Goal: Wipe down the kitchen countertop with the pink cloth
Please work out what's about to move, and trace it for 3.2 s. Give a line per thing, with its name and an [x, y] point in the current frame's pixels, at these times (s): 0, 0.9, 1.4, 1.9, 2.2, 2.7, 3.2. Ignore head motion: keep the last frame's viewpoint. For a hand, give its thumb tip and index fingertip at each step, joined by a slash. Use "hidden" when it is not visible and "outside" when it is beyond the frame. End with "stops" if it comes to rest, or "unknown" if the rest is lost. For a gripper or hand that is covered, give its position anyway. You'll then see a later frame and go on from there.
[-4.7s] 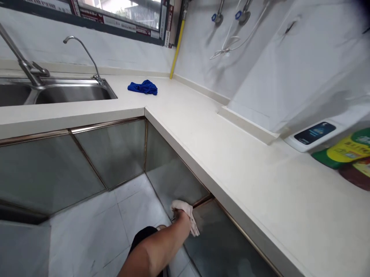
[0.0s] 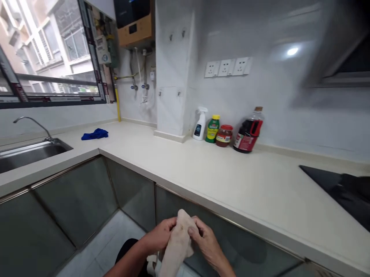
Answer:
pink cloth: [178, 242] [199, 265] [187, 236] [234, 196] [230, 195] [245, 198] [314, 224]
left hand: [187, 232]/[189, 233] [198, 254]/[197, 253] outside/[201, 243] unknown
right hand: [188, 228]/[185, 230] [207, 238]/[200, 240] [209, 221]/[198, 226] [281, 203]/[276, 192] [224, 186]/[227, 178] [236, 194]/[235, 182] [295, 211]/[295, 203]

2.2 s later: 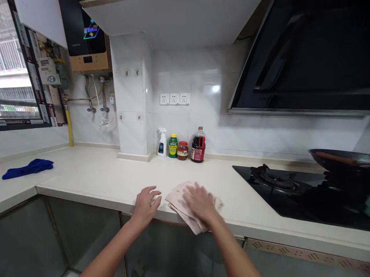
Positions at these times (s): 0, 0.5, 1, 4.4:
pink cloth: [191, 205] [202, 204] [244, 211] [307, 208]
left hand: [157, 198]/[160, 196] [162, 191]/[160, 185] [163, 191]/[161, 186] [160, 197]/[159, 189]
right hand: [185, 198]/[187, 190] [195, 203]/[194, 193] [233, 205]/[232, 199] [292, 196]/[291, 192]

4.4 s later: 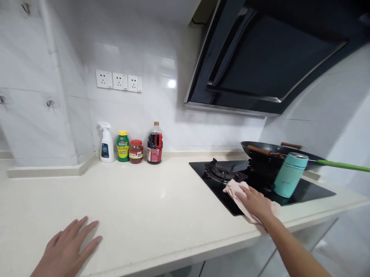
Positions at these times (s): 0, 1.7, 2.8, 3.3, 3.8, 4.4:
pink cloth: [249, 201] [234, 229] [196, 183] [154, 179] [168, 181] [149, 193]
right hand: [238, 192]/[236, 187] [221, 219]/[223, 218] [189, 180]/[193, 175] [142, 180]/[148, 170] [162, 181]/[163, 174] [136, 195]/[142, 183]

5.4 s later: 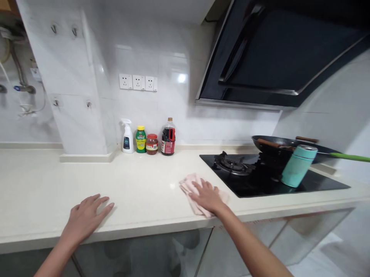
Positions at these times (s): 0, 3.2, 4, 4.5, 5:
pink cloth: [201, 194] [264, 205] [129, 224] [203, 195] [190, 169]
right hand: [189, 194]/[192, 183] [275, 218]/[267, 202] [132, 243]/[130, 222] [200, 190]/[199, 184] [187, 164]/[189, 162]

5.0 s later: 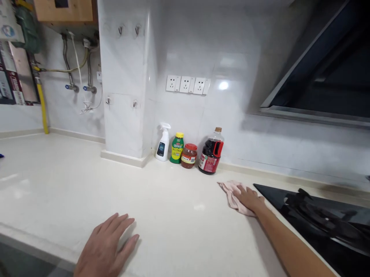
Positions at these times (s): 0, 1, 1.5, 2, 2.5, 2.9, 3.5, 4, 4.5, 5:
pink cloth: [238, 198] [143, 185] [169, 195] [233, 211] [141, 269] [242, 267] [197, 232] [135, 259] outside outside
left hand: [134, 237]/[135, 222] [128, 234]/[131, 218] [129, 237]/[131, 221] [132, 232]/[132, 219] [128, 231]/[132, 214] [132, 234]/[134, 223] [133, 231]/[134, 217] [123, 223]/[130, 215] [130, 225]/[131, 219] [133, 228]/[133, 221]
right hand: [235, 190]/[237, 187] [134, 184]/[137, 174] [165, 193]/[165, 184] [218, 203]/[222, 196] [124, 268]/[127, 231] [238, 260]/[228, 236] [187, 229]/[188, 211] outside/[109, 262] outside outside

